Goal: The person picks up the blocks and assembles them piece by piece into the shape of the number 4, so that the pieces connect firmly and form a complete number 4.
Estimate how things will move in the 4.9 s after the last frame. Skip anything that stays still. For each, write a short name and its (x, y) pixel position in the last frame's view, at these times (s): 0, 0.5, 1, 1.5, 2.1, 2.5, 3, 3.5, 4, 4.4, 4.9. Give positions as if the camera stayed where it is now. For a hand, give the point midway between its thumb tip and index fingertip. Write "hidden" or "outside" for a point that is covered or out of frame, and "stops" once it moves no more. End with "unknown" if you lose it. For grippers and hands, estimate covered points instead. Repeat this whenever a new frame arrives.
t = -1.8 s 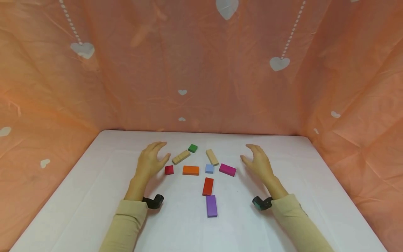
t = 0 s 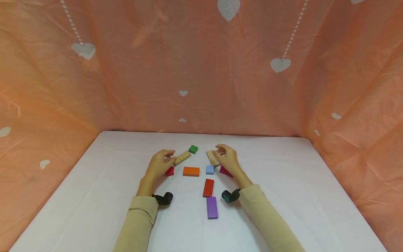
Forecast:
left hand: (173, 155) (173, 156) (174, 156) (174, 158) (174, 158) (173, 160) (174, 161) (176, 161) (177, 162) stops
right hand: (212, 150) (204, 151) (196, 151) (192, 150) stops

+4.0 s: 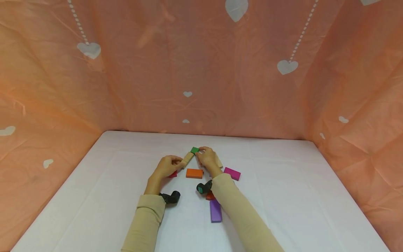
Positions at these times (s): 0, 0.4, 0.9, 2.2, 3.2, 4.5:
left hand: (180, 163) (181, 164) (182, 164) (184, 164) (180, 161) (171, 166)
right hand: (195, 151) (195, 152) (194, 151) (194, 150) (195, 151) (198, 169)

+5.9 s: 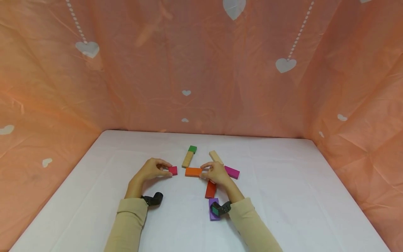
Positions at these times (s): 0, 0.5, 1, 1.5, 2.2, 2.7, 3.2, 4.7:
small crimson block: (173, 171) (176, 171) (178, 171) (179, 172) (180, 172) (182, 171) stops
left hand: (169, 171) (172, 171) (173, 172) (175, 172) (176, 171) (177, 171) (178, 170) (186, 171)
right hand: (198, 172) (198, 172) (198, 172) (198, 172) (198, 172) (199, 172) (199, 172) (207, 170)

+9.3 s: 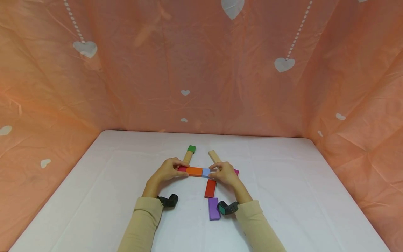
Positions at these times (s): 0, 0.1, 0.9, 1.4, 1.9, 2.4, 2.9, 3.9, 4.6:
long magenta block: (236, 172) (236, 172) (236, 172) (236, 172) (236, 172) (236, 172) (236, 172) (227, 172) (226, 174)
right hand: (207, 173) (207, 173) (208, 171) (215, 170) (221, 169) (226, 168) (229, 170) stops

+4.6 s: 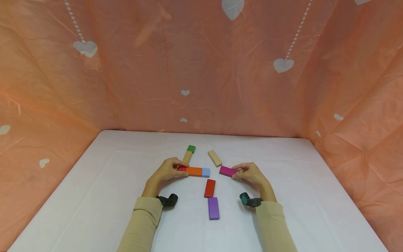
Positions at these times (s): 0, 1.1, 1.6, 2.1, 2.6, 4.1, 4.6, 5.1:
long magenta block: (228, 172) (225, 172) (224, 172) (222, 172) (222, 173) stops
right hand: (230, 172) (227, 174) (226, 174) (224, 174) (224, 173) stops

